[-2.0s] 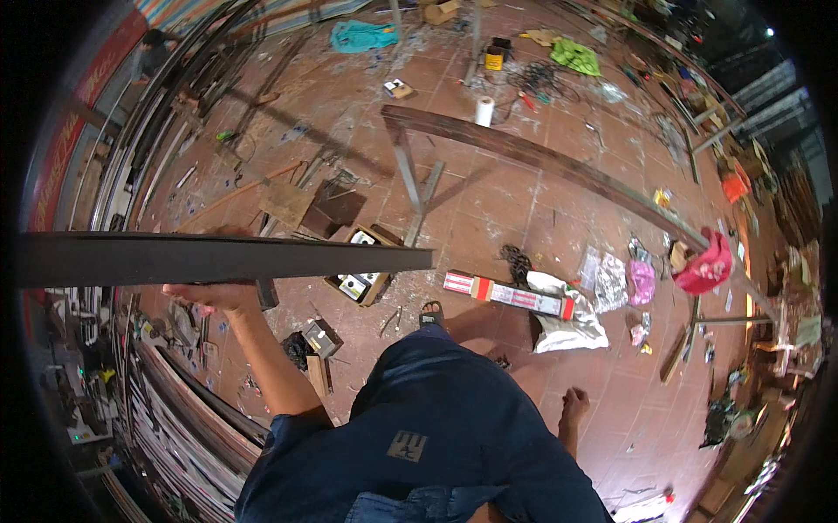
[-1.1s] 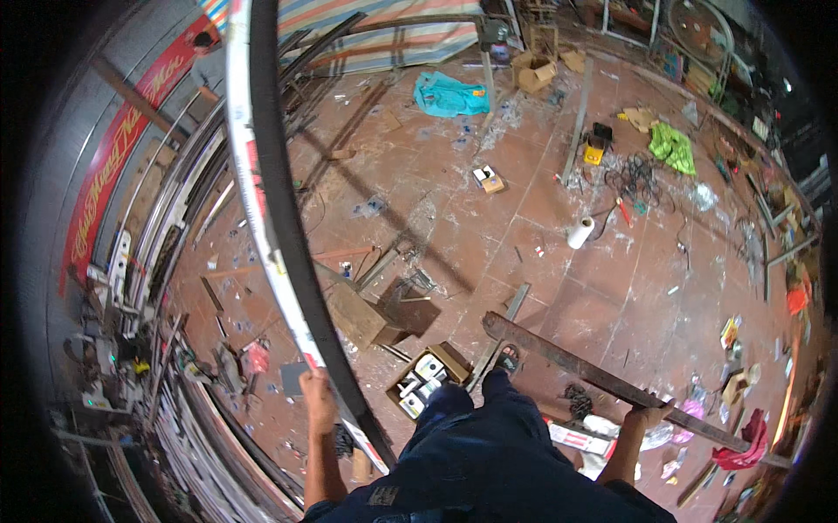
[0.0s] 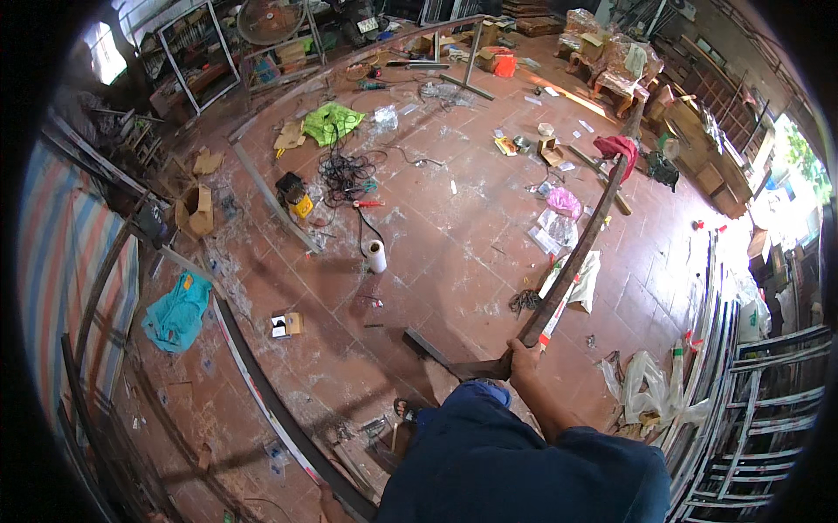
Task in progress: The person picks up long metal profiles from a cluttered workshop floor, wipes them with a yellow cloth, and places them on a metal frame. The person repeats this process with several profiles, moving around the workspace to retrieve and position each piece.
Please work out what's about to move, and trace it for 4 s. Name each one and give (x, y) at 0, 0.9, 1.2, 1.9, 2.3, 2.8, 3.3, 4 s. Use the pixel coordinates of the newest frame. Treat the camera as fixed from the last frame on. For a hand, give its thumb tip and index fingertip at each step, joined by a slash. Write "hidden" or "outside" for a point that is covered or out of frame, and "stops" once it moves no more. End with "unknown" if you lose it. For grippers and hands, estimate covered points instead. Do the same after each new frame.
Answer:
long dark metal profile with white label film: (321, 471) (294, 439) (252, 371) (227, 321) (210, 285) (188, 234) (177, 215) (178, 181)
brown steel trestle: (597, 220) (602, 222) (591, 235) (615, 180) stops
brown steel trestle: (356, 55) (356, 55) (356, 55) (356, 55) (356, 55) (342, 68) (369, 77) (372, 82)
left hand: (312, 480)/(335, 479) (275, 428)/(297, 436) (247, 359)/(265, 375) (221, 305)/(231, 326) (208, 277)/(215, 295) (187, 227)/(191, 248) (179, 201)/(178, 220) (180, 167)/(178, 188)
right hand: (513, 339)/(524, 336) (520, 346)/(525, 340) (507, 344)/(510, 341) (476, 212)/(501, 219) (294, 128)/(305, 134) (271, 107)/(266, 118) (302, 113)/(292, 128) (293, 123)/(313, 127)

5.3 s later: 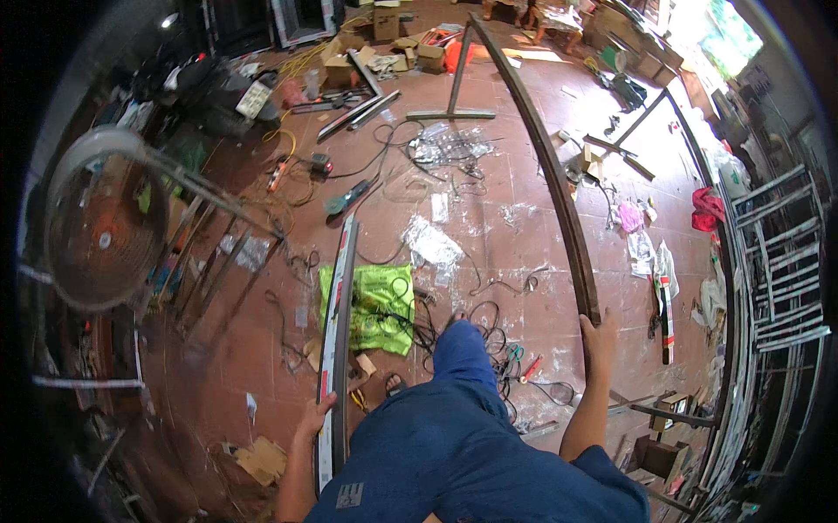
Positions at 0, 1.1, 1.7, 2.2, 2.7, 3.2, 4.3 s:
long dark metal profile with white label film: (331, 418) (349, 194) (390, 164) (422, 167) (446, 243) (419, 287) (278, 345)
brown steel trestle: (555, 183) (511, 91) (516, 77) (576, 112) (605, 193) (625, 326) (625, 326)
left hand: (331, 393)/(334, 400) (353, 179)/(347, 203) (395, 148)/(384, 168) (421, 139)/(415, 170) (416, 219)/(428, 244) (401, 296)/(415, 292) (260, 363)/(284, 353)
right hand: (584, 317)/(608, 309) (503, 88)/(512, 95) (514, 79)/(517, 83) (565, 87)/(570, 90) (443, 58)/(446, 60) (299, 121)/(304, 115) (191, 372)/(196, 374)

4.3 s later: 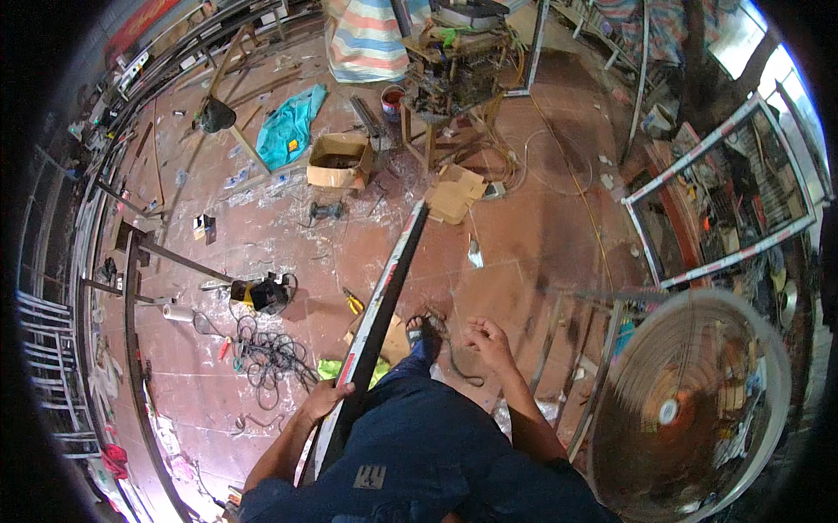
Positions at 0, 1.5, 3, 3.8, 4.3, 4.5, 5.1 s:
long dark metal profile with white label film: (343, 405) (386, 184) (399, 157) stops
left hand: (354, 385)/(347, 391) (353, 257)/(352, 281) (379, 214)/(375, 243) (384, 207)/(380, 236) (384, 201)/(381, 230) (383, 199)/(380, 228) (381, 211)/(378, 240)
right hand: (468, 327)/(469, 321) (406, 108)/(418, 114) (418, 93)/(423, 97) stops

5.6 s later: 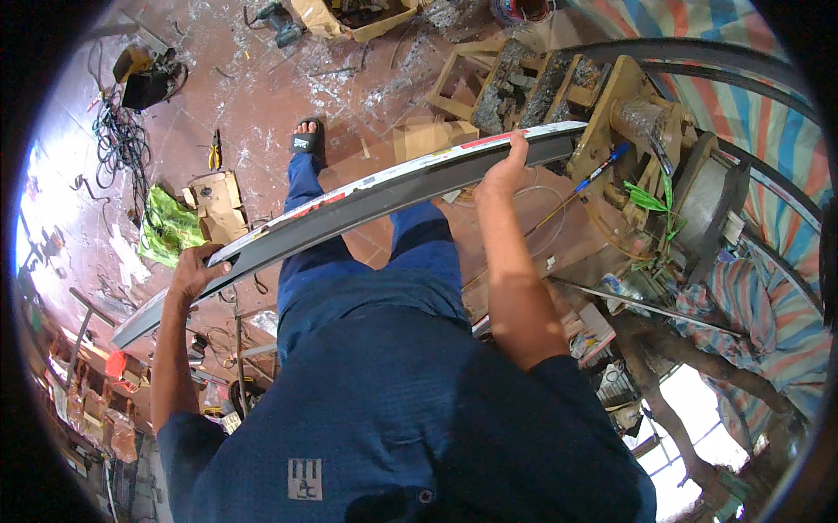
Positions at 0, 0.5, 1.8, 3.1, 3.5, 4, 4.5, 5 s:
long dark metal profile with white label film: (321, 218) (317, 218) (313, 205) (186, 264) (274, 266) (297, 244) (281, 241) (270, 239)
left hand: (232, 268)/(221, 250) (232, 271)/(221, 253) (220, 255)/(215, 241) (83, 420)/(66, 361) (129, 392)/(132, 365) (150, 365)/(155, 333) (141, 344)/(148, 321) (137, 326)/(143, 306)
right hand: (520, 131)/(514, 131) (514, 133)/(514, 132) (493, 120)/(490, 138) (389, 118)/(366, 113) (461, 144)/(454, 149) (504, 123)/(505, 134) (510, 119)/(505, 127) (523, 113)/(514, 122)

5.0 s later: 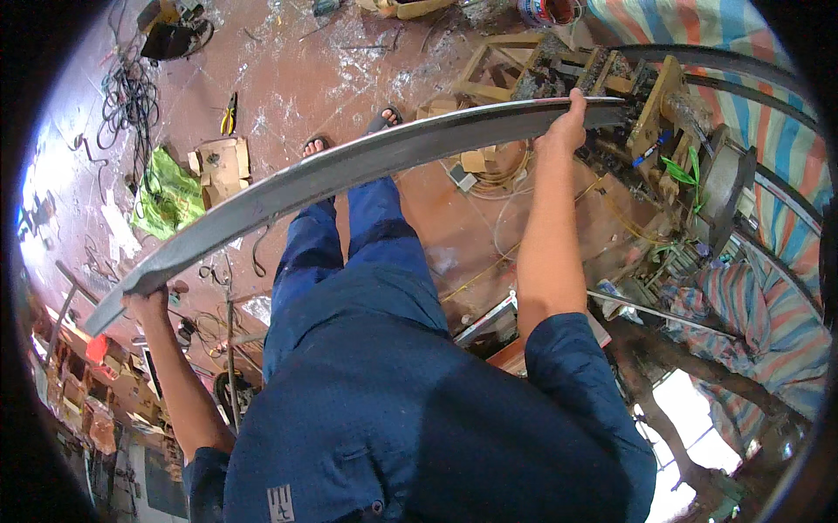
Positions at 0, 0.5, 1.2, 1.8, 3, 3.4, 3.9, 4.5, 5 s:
long dark metal profile with white label film: (308, 180) (314, 179) (308, 177) (306, 174) (253, 199) (260, 192) (254, 196) (315, 169) (290, 181)
left hand: (122, 289)/(132, 267) (126, 285)/(137, 265) (125, 283)/(136, 259) (129, 275)/(142, 253) (147, 268)/(161, 241) (147, 265)/(163, 238) (150, 268)/(165, 239) (142, 265)/(159, 236) (129, 274)/(147, 243)
right hand: (579, 88)/(564, 100) (585, 89)/(573, 101) (588, 89)/(565, 100) (588, 91)/(570, 99) (570, 87)/(559, 120) (572, 89)/(560, 118) (576, 86)/(556, 115) stops

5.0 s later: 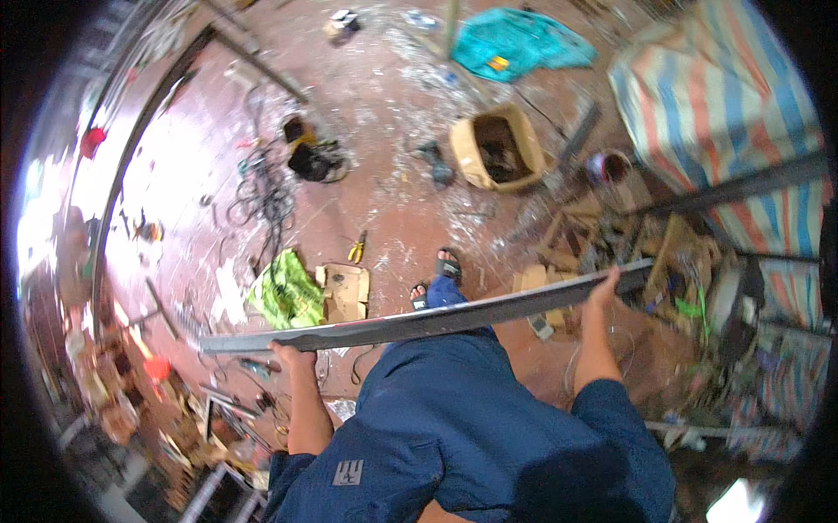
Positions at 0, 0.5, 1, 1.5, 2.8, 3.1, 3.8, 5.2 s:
long dark metal profile with white label film: (426, 323) (373, 338) (290, 235) (203, 90) (105, 115) (111, 110) (106, 118) (119, 123)
brown steel trestle: (111, 196) (111, 196) (111, 196) (111, 196) (111, 196) (111, 196) (111, 196) (101, 179)
left hand: (266, 344)/(286, 328) (248, 366)/(265, 355) (242, 344)/(253, 317) (227, 328)/(204, 323) (131, 173)/(131, 180) (132, 168)/(130, 172) (126, 160)/(129, 173) (118, 184)/(133, 188)
right hand: (616, 265)/(605, 278) (580, 272)/(572, 279) (294, 205)/(295, 210) (203, 107)/(212, 122) (373, 142)/(373, 154) (315, 167)/(315, 177) (324, 77)/(324, 92) (219, 27)/(232, 16)

